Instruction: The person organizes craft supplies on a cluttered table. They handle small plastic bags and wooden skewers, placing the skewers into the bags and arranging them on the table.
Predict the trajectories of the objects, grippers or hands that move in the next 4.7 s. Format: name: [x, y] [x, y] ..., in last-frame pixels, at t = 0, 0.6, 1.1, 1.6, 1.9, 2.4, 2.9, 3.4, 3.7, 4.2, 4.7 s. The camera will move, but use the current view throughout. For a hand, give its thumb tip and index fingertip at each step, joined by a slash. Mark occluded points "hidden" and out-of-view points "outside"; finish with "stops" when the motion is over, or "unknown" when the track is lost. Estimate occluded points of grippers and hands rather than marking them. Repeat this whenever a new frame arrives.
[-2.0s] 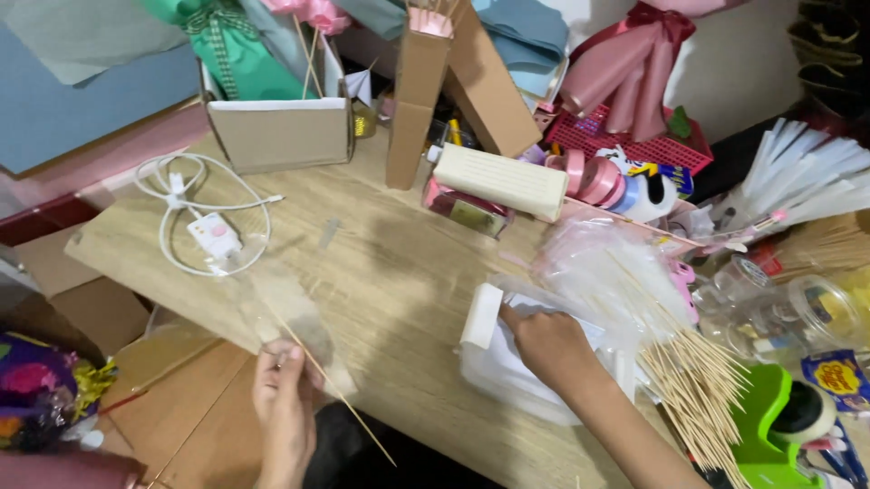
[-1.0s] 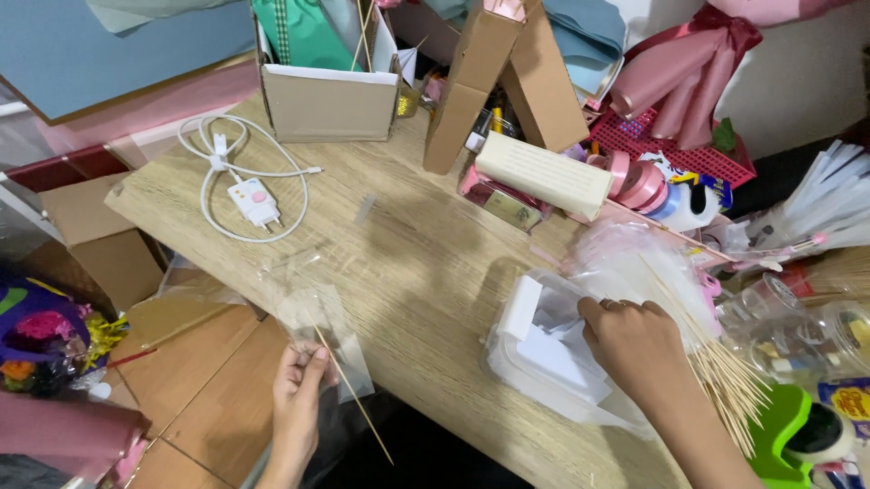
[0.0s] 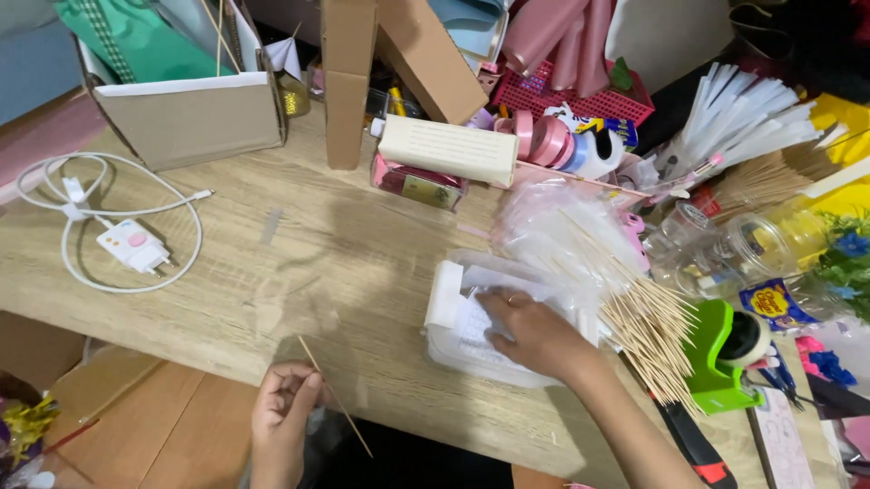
clear plastic tub with white latches: [506, 321] [506, 321] [506, 321] [509, 325] [466, 316] [420, 335] [451, 348] [452, 351] stops
stack of white paper cards: [487, 322] [528, 328] [528, 328] [515, 338] [469, 309] [412, 338] [414, 377] [425, 373] [416, 371] stops
wooden skewer with clear bag: [310, 356] [416, 354] [601, 305] [590, 287] hidden hidden hidden hidden hidden hidden hidden
left hand: [314, 378]/[310, 376] [427, 369]/[419, 370] [485, 346]/[475, 294] [475, 314]/[447, 257] [406, 330]/[376, 269] [359, 367]/[323, 326] [389, 397]/[363, 356] stops
right hand: [489, 337]/[477, 296] [492, 393]/[481, 349] [656, 355]/[642, 333] [672, 299]/[670, 294] [691, 300]/[689, 283] [584, 354]/[578, 331] [438, 345]/[418, 329] [494, 354]/[451, 325] [417, 384]/[422, 333] [400, 392]/[416, 327] [401, 398]/[416, 328]

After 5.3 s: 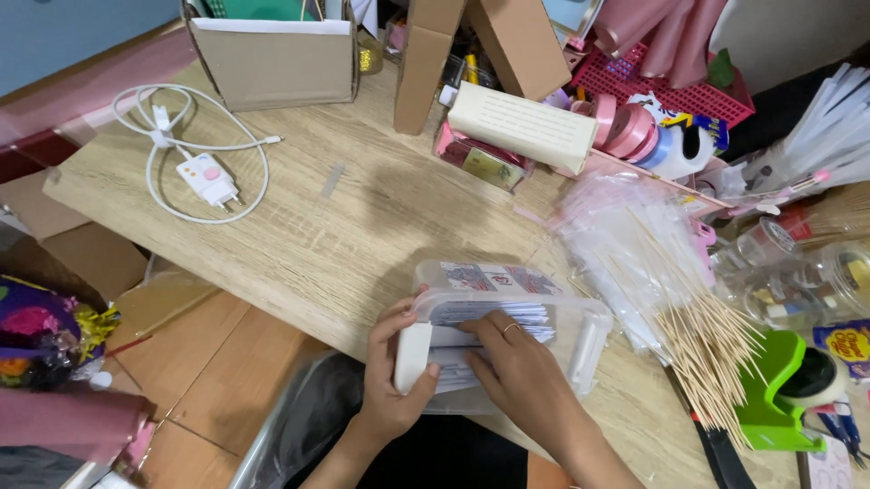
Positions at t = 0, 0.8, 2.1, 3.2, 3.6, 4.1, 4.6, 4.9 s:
clear plastic tub with white latches: [500, 334] [497, 328] [385, 167] stops
stack of white paper cards: [469, 342] [479, 316] [411, 181] stops
bundle of skewers with clear bags: [659, 289] [659, 289] [659, 289] [650, 260] [646, 249] [675, 222] [558, 262] [576, 297]
left hand: [433, 362]/[415, 319] [436, 326]/[414, 272] [487, 280]/[467, 242] [509, 294]/[519, 265] [512, 296]/[525, 265] [514, 299]/[534, 273] [555, 351]/[547, 319] [572, 361]/[558, 347]
right hand: [468, 354]/[461, 330] [455, 332]/[464, 344] unknown

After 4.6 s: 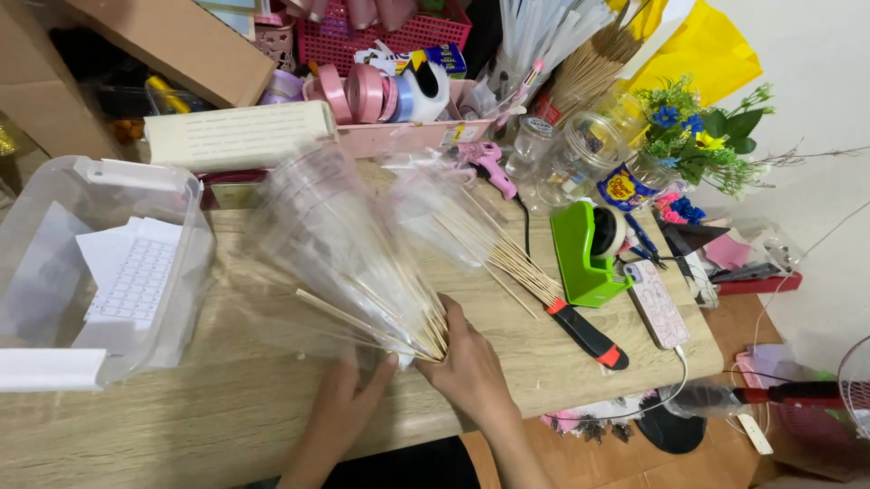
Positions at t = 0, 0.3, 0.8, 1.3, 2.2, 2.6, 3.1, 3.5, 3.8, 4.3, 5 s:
wooden skewer with clear bag: hidden hidden [312, 314] [265, 340] [347, 347] [311, 323] [292, 344] [355, 325] [363, 325] [306, 336] [300, 320]
bundle of skewers with clear bags: [360, 265] [397, 286] [410, 313] [410, 313] [410, 313] [410, 313] [410, 313] [410, 313] [410, 313] [398, 307] [427, 269]
wooden skewer with clear bag: hidden hidden hidden hidden hidden hidden [449, 285] [442, 286] [378, 318] [309, 335] [303, 319]
left hand: [393, 358]/[379, 325] [412, 357]/[406, 341] [345, 330]/[351, 327] [292, 364]/[271, 342] [361, 407]/[375, 396] [338, 374]/[349, 362] [335, 382]/[346, 382] [387, 387]/[401, 378] [393, 399]/[405, 386] [332, 400]/[349, 388] [324, 386]/[339, 372]
right hand: [419, 362]/[441, 297] [428, 378]/[469, 311] [482, 373]/[492, 331] [479, 389]/[475, 386] [378, 458]/[368, 454] [434, 377]/[440, 368] [476, 359]/[477, 356] [459, 392]/[458, 391] [417, 407]/[416, 408] [400, 396]/[422, 340] [424, 330]/[444, 287]

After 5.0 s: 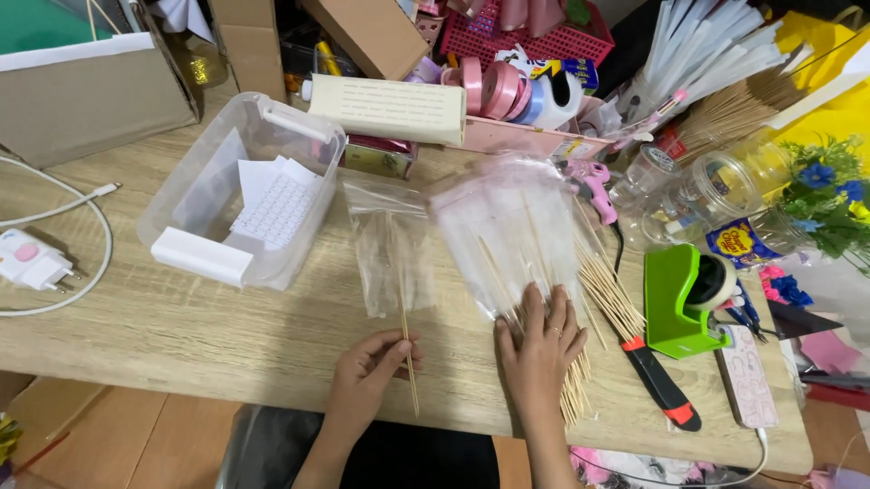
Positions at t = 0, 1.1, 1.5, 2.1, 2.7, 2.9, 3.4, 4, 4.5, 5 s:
wooden skewer with clear bag: [398, 278] [384, 271] [409, 252] [485, 286] [482, 290] [439, 265] [397, 270] [441, 276] [444, 283] [442, 284]
wooden skewer with clear bag: hidden [539, 279] [484, 330] [467, 398] [467, 398] [467, 398] [458, 379] [509, 299] [445, 287] [443, 283]
left hand: [406, 344]/[419, 336] [398, 328]/[410, 333] [454, 310]/[456, 287] [494, 363]/[489, 369] [485, 370]/[487, 375] [461, 343]/[465, 347] [436, 324]/[440, 322] [434, 340]/[444, 343] [449, 357]/[451, 369] [455, 360]/[464, 357]
right hand: [500, 324]/[531, 288] [563, 350]/[565, 348] [504, 407]/[508, 409] [508, 368]/[533, 309] [597, 372]/[591, 377] [569, 456]/[552, 424] [469, 449]/[470, 444] [483, 403]/[482, 382] [454, 383]/[449, 371] [452, 376]/[450, 373]

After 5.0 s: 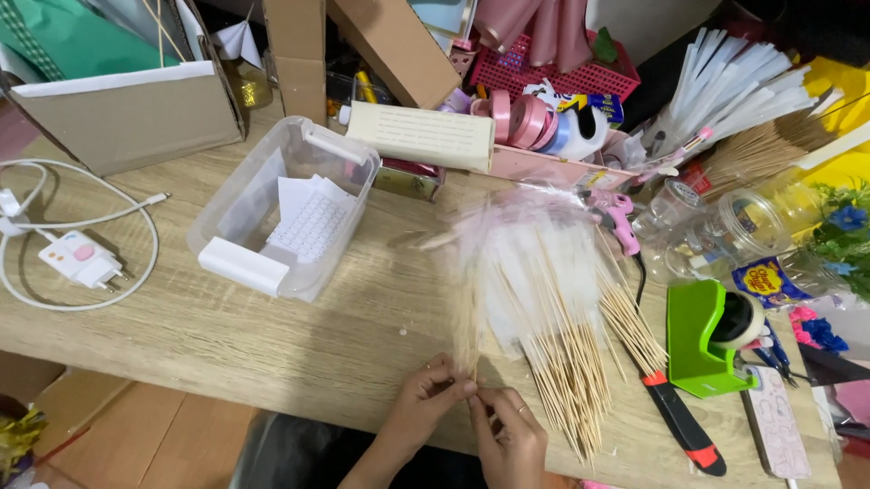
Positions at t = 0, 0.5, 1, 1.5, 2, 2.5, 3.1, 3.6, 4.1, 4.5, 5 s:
wooden skewer with clear bag: [465, 306] [444, 302] [426, 287] [419, 287] [429, 288] [424, 284] [485, 267] [500, 261] [497, 261] [506, 264] [467, 249]
wooden skewer with clear bag: hidden hidden [567, 291] [595, 288] [476, 275] [426, 284] hidden hidden hidden hidden hidden
left hand: [474, 383]/[483, 380] [461, 371]/[471, 362] [439, 350]/[448, 343] [437, 348]/[447, 341] [445, 352]/[453, 345] [444, 351]/[454, 342] [465, 332]/[450, 344] [451, 315]/[459, 307] [447, 317]/[454, 313] [449, 313]/[456, 315] [463, 331]/[464, 332]
right hand: [470, 399]/[469, 395] [476, 404]/[472, 394] [581, 350]/[582, 347] [605, 357]/[604, 355] [477, 378]/[466, 376] [462, 384]/[457, 374] [462, 348]/[460, 343] [450, 324]/[444, 322] [446, 327]/[441, 318] [449, 329]/[442, 317] [454, 366]/[445, 356]

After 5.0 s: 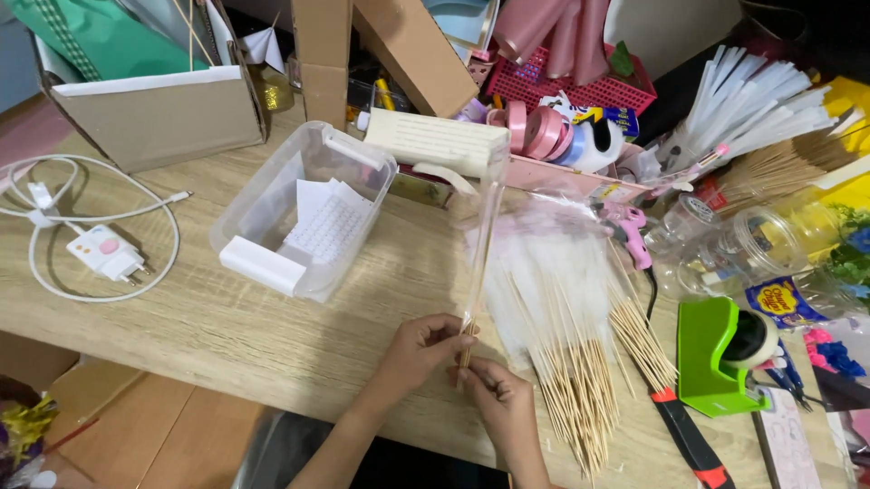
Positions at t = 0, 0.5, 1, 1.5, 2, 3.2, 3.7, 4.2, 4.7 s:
wooden skewer with clear bag: [480, 258] [462, 278] [417, 285] [424, 284] [444, 291] [406, 288] [404, 285] [371, 298] [382, 305]
wooden skewer with clear bag: hidden hidden [573, 305] [589, 303] [462, 285] [408, 288] hidden hidden hidden
left hand: [474, 339]/[475, 340] [463, 352]/[469, 343] [444, 353]/[451, 343] [444, 351]/[453, 343] [455, 359]/[457, 350] [441, 342]/[449, 342] [440, 342]/[446, 335] [431, 344]/[438, 339] [440, 349]/[445, 344]
right hand: [463, 374]/[454, 364] [461, 392]/[452, 392] [590, 369]/[593, 361] [609, 368]/[609, 366] [476, 373]/[475, 368] [470, 389]/[462, 375] [475, 405]/[469, 391] [499, 395]/[488, 358] [487, 409]/[489, 363]

